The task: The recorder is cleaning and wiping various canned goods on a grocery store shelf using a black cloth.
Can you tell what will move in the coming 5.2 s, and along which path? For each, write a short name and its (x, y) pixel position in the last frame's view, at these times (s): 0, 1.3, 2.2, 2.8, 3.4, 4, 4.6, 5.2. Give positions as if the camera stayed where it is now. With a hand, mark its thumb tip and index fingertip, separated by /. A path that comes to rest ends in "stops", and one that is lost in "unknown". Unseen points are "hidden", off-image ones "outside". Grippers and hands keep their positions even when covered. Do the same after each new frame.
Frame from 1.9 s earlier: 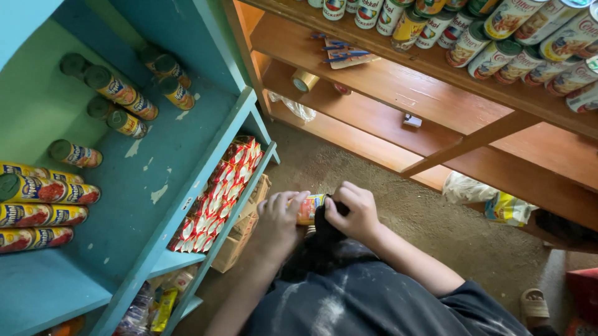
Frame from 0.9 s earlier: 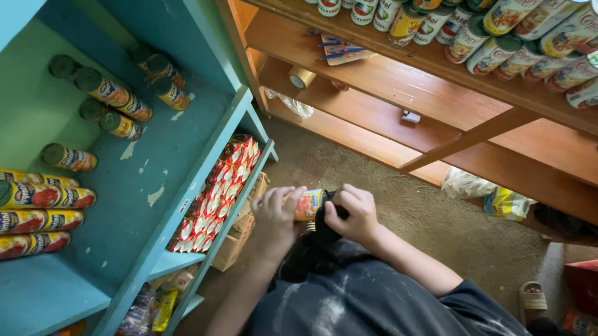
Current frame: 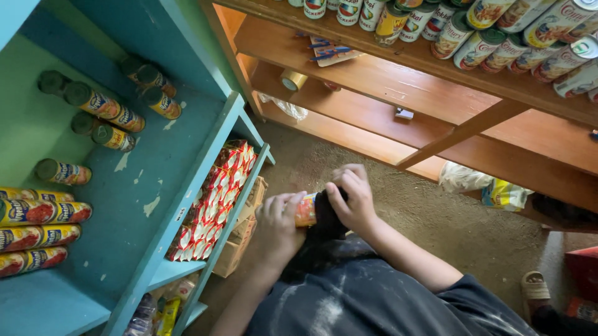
small yellow-labeled can: (303, 210) (290, 209) (232, 230) (246, 239) (246, 239) (252, 239) (255, 244) (245, 242)
black cloth: (328, 215) (304, 228) (253, 245) (267, 249) (262, 256) (271, 257) (270, 246) (264, 255)
left hand: (306, 219)/(306, 194) (293, 219)/(291, 195) (243, 231)/(230, 212) (250, 241)/(241, 221) (253, 240)/(245, 223) (257, 241)/(248, 220) (256, 247)/(252, 228) (259, 244)/(245, 223)
right hand: (326, 182)/(332, 188) (298, 204)/(305, 202) (253, 225)/(254, 221) (261, 224)/(263, 218) (259, 238)/(259, 233) (267, 241)/(268, 238) (265, 235)/(267, 232) (257, 252)/(260, 250)

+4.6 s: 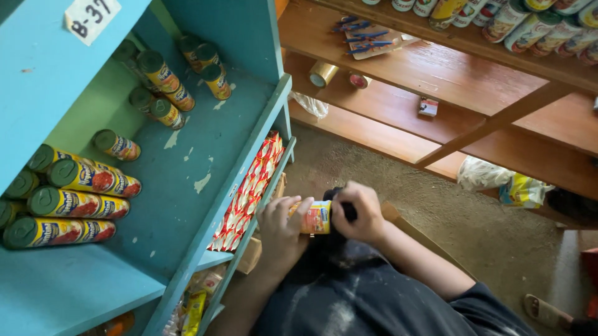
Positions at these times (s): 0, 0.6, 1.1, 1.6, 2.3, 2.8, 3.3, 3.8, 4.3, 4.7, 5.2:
small yellow-labeled can: (313, 217) (306, 213) (309, 216) (301, 214) (300, 212) (306, 215) (305, 215) (303, 212) (308, 215) stops
black cloth: (340, 215) (333, 223) (335, 222) (329, 222) (325, 230) (330, 224) (332, 218) (327, 229) (335, 222) (340, 219) (335, 221)
left hand: (311, 222)/(313, 200) (318, 217)/(307, 194) (306, 225)/(307, 198) (309, 224)/(297, 196) (300, 220)/(297, 194) (308, 223)/(305, 199) (303, 218)/(305, 199) (301, 219)/(302, 195) (310, 221)/(309, 199) (316, 220)/(315, 198) (306, 225)/(306, 199)
right hand: (334, 204)/(337, 200) (327, 220)/(329, 218) (329, 203)/(332, 197) (326, 208)/(327, 202) (320, 215)/(319, 209) (325, 204)/(324, 196) (329, 200)/(329, 194) (325, 213)/(324, 208) (330, 202)/(328, 195) (334, 201)/(333, 195) (334, 201)/(334, 193)

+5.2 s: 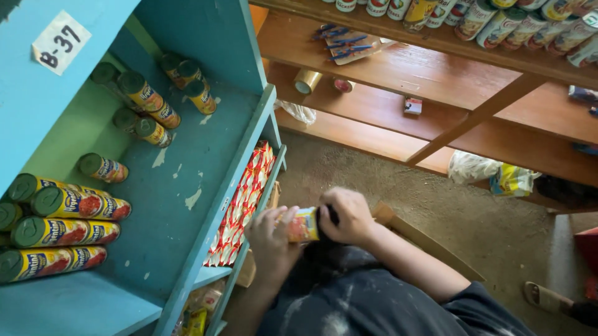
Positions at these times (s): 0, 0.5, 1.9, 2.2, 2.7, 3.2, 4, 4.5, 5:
right hand: (324, 208)/(323, 201) (321, 209)/(322, 203) (326, 213)/(323, 203) (323, 219)/(317, 210) (321, 216)/(317, 206) (319, 222)/(316, 213) (322, 215)/(320, 206) (325, 209)/(323, 201) (319, 223)/(314, 213)

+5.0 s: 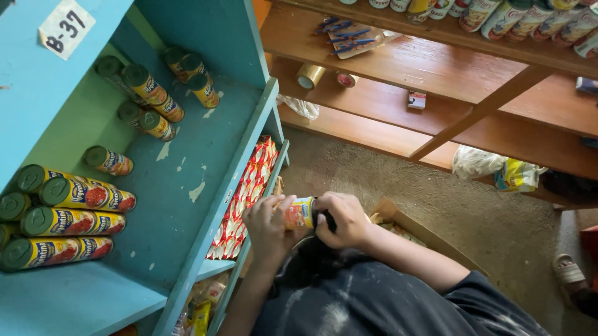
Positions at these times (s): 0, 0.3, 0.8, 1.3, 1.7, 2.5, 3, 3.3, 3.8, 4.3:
black cloth: (323, 230) (324, 225) (327, 227) (332, 219) (328, 218) (320, 224) (317, 222) (321, 223) (326, 218) (330, 218)
left hand: (305, 219)/(298, 196) (306, 217)/(295, 196) (306, 219)/(299, 197) (312, 223)/(305, 202) (312, 222)/(301, 202) (298, 229)/(293, 205) (303, 227)/(287, 202) (303, 223)/(287, 198) (303, 219)/(296, 198) (306, 220)/(301, 198)
right hand: (319, 216)/(314, 206) (320, 212)/(315, 202) (321, 216)/(316, 204) (328, 203)/(325, 191) (324, 202)/(323, 192) (315, 212)/(314, 203) (313, 215)/(310, 203) (317, 219)/(314, 206) (320, 219)/(324, 214) (323, 216)/(329, 214)

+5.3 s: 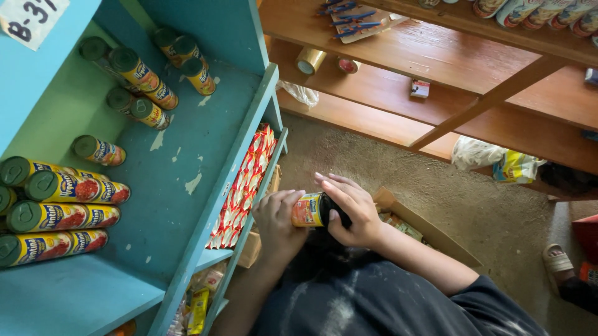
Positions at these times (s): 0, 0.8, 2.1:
right hand: (332, 213)/(323, 181) (338, 201)/(333, 167) (333, 211)/(326, 191)

